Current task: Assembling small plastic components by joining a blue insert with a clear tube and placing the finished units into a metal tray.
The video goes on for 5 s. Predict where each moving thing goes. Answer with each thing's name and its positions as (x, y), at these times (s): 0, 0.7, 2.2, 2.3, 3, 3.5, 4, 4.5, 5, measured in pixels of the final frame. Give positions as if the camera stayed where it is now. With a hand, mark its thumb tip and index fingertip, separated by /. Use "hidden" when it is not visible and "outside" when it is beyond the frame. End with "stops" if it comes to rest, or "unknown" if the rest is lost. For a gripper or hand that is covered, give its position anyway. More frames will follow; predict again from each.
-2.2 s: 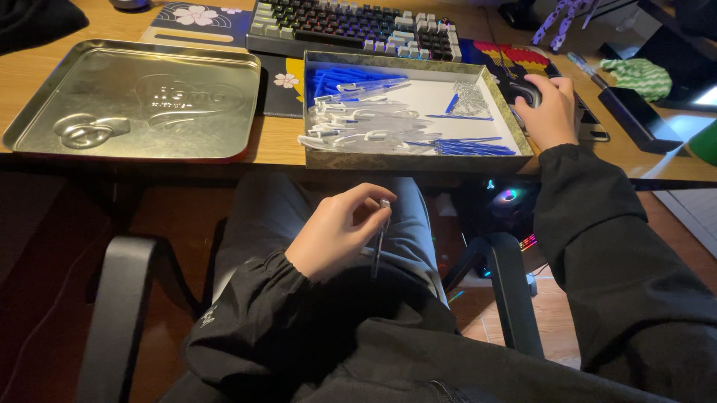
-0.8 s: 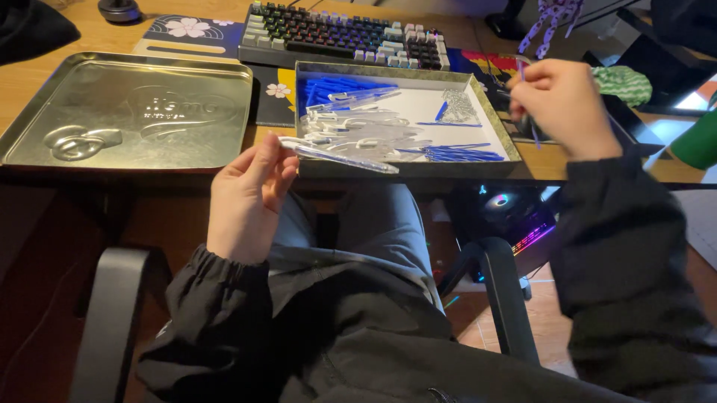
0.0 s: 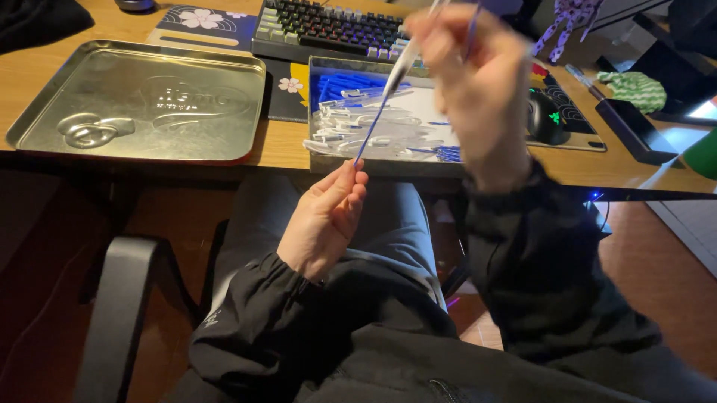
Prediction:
clear pen barrel with white clip: (408, 54) (454, 67) (381, 94) (374, 94) stops
thin blue refill with spring: (370, 131) (355, 119) (375, 132) (369, 132) (529, 58) hidden hidden hidden hidden
thin blue refill: (472, 31) (474, 115) hidden hidden hidden hidden hidden hidden hidden
left hand: (351, 172)/(362, 164) (342, 170)/(351, 163) (349, 170)/(356, 173) (349, 169)/(357, 171) (345, 174)/(356, 178) (355, 178)/(369, 181) (207, 129)/(209, 137) (266, 145)/(258, 135) (368, 249)/(365, 260)
right hand: (423, 30)/(412, 39) (444, 53)/(443, 32) (425, 87)/(411, 88) (387, 118)/(379, 123) (553, 73)/(541, 73) (521, 122)/(543, 95) (520, 118)/(542, 96) (522, 115)/(543, 97) (565, 70)/(552, 72)

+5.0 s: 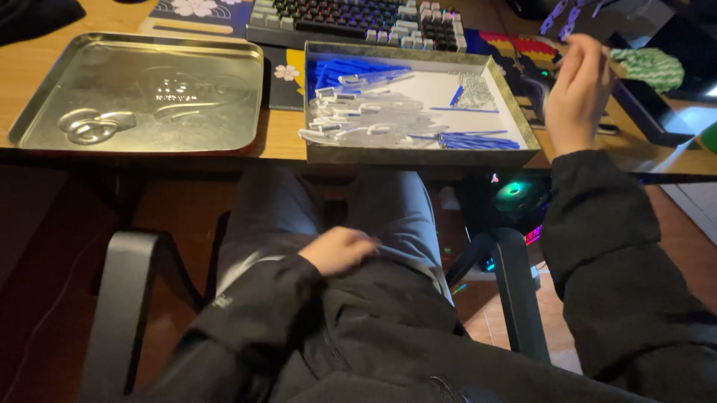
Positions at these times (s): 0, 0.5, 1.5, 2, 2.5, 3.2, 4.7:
clear pen barrel with white clip: (372, 77) (372, 77) (372, 77) (372, 77) (372, 77) (368, 65) (331, 231)
left hand: (369, 239)/(366, 251) (331, 217)/(340, 223) (329, 218)/(340, 222) (337, 227)/(348, 230) (348, 91)/(343, 83) (351, 59)/(351, 55) (338, 222)/(342, 232)
right hand: (572, 48)/(558, 50) (456, 131)/(443, 127) (518, 95)/(530, 74) (535, 94)/(551, 81) (531, 94)/(550, 81) (533, 95)/(553, 78) (525, 88)/(541, 71)

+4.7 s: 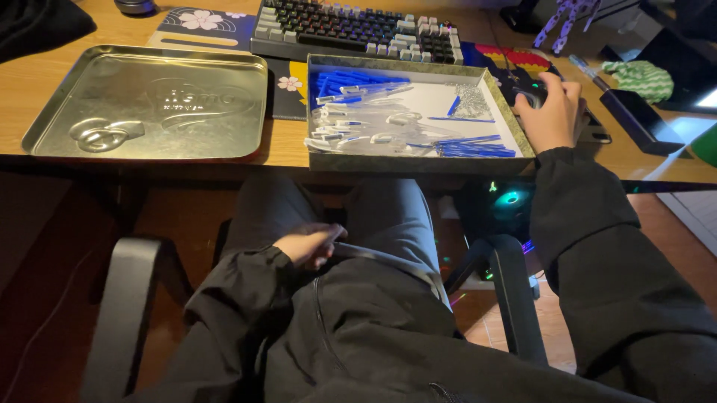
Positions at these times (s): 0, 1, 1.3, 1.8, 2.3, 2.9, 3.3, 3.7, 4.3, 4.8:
clear pen barrel with white clip: (333, 235) (351, 253) (361, 257) (357, 228) (351, 187) (351, 181) (351, 186) (356, 180) (363, 190) (363, 203)
black computer mouse: (534, 97) hidden hidden hidden (547, 106) stops
small metal spring: hidden hidden hidden (455, 83) (388, 161) (384, 161) (378, 167) hidden hidden hidden
thin blue refill: hidden hidden hidden hidden hidden hidden hidden hidden (465, 137) (415, 198)
left hand: (340, 226)/(344, 236) (361, 247)/(346, 265) (366, 255)/(358, 261) (387, 209)/(403, 201) (381, 182)/(382, 158) (375, 182)/(358, 124) (380, 180)/(368, 131) (378, 182)/(379, 164) (386, 193)/(388, 176) (402, 197)/(402, 190)
right hand: (522, 95)/(538, 80) (458, 106)/(457, 111) (454, 104)/(455, 112) (457, 71)/(459, 70) (387, 152)/(386, 144) (387, 150)/(385, 152) (387, 158)/(375, 158) (464, 138)/(459, 138) (474, 140)/(469, 132) (427, 203)/(416, 199)

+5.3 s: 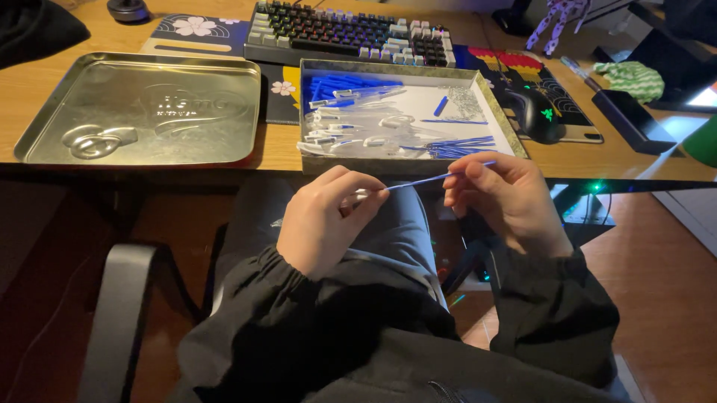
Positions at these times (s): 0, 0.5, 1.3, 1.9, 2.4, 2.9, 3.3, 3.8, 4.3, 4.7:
clear pen barrel with white clip: (339, 203) (331, 182) (331, 220) (351, 206) (330, 192) (341, 201) (339, 201) (337, 197) (341, 201) (345, 194)
thin blue refill: (439, 177) (360, 169) hidden hidden hidden hidden hidden hidden hidden hidden
blue plastic pen insert: (440, 106) (440, 106) (439, 106) (427, 126) (412, 153) (401, 170) (402, 168) (389, 174) (386, 180) (391, 170)
left hand: (381, 196)/(378, 191) (365, 177)/(344, 140) (390, 222)/(384, 217) (387, 205)/(370, 198) (367, 180)/(368, 178) (380, 189)/(384, 181) (380, 186)/(385, 176) (375, 188)/(377, 175) (380, 191)/(382, 179) (372, 190)/(372, 177)
right hand: (463, 169)/(450, 167) (421, 191)/(411, 163) (443, 111)/(436, 114) (433, 69)/(423, 69) (432, 144)/(432, 133) (421, 156)/(424, 148) (422, 153)/(424, 149) (410, 164)/(407, 157) (395, 179)/(392, 168) (407, 165)/(402, 153)

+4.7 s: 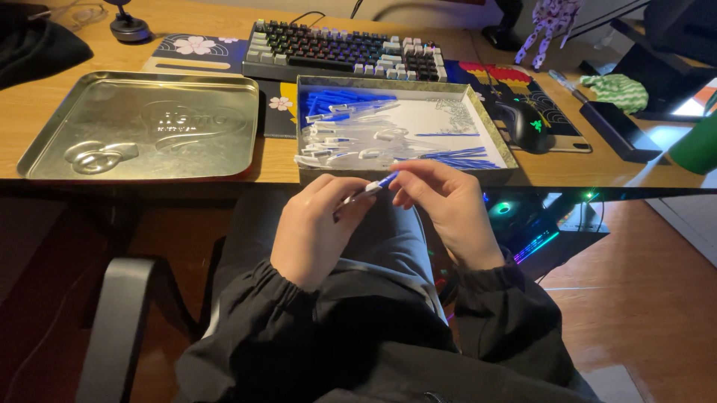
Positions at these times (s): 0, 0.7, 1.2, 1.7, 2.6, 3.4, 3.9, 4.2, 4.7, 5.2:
clear pen barrel with white clip: (341, 204) (365, 205) (355, 197) (363, 199) (234, 124) (250, 111) stops
blue plastic pen insert: (385, 180) (391, 198) (379, 191) (385, 192) hidden hidden hidden hidden hidden hidden
clear pen barrel with white clip: hidden hidden hidden hidden hidden hidden hidden hidden (354, 113) (330, 114)
left hand: (368, 200)/(367, 187) (383, 209)/(383, 200) (370, 200)/(372, 191) (377, 203)/(379, 197) (226, 140)/(227, 118) (282, 119)/(267, 104) (326, 132)/(329, 118) (331, 139)/(336, 132) (323, 111)/(330, 105) (275, 131)/(270, 109)
right hand: (401, 175)/(395, 164) (420, 190)/(430, 126) (407, 187)/(402, 124) (425, 177)/(414, 122) (430, 168)/(429, 136) (427, 171)/(411, 161) (419, 171)/(403, 168) (420, 171)/(404, 169) (417, 174)/(400, 174) (420, 166)/(404, 167)

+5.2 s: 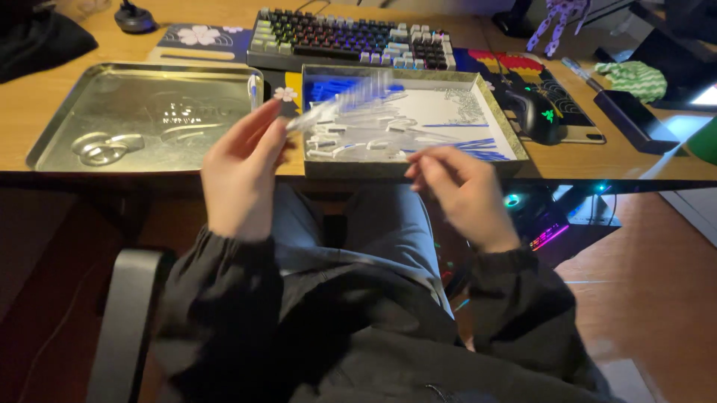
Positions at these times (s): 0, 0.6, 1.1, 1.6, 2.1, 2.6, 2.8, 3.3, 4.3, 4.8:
clear pen barrel with white clip: (336, 105) (287, 195) (301, 182) (334, 175) (341, 191) (343, 195) (345, 196) (340, 188) (332, 188) (339, 196)
small metal spring: hidden hidden hidden (406, 116) (368, 169) (369, 182) hidden hidden hidden hidden
thin blue refill: hidden hidden hidden hidden hidden hidden hidden hidden (407, 164) (397, 178)
left hand: (281, 122)/(276, 101) (290, 143)/(297, 136) (301, 150)/(310, 142) (352, 181)/(349, 158) (363, 192)/(366, 166) (363, 197)/(362, 157) (366, 195)/(366, 155) (358, 193)/(356, 154) (363, 184)/(365, 172) (371, 191)/(370, 183)
right hand: (427, 158)/(411, 159) (451, 118)/(446, 121) (453, 117)/(453, 116) (414, 125)/(407, 113) (376, 173)/(370, 166) (378, 182)/(371, 175) (376, 180)/(369, 174) (455, 130)/(452, 125) (437, 163)/(413, 158) (412, 179)/(392, 178)

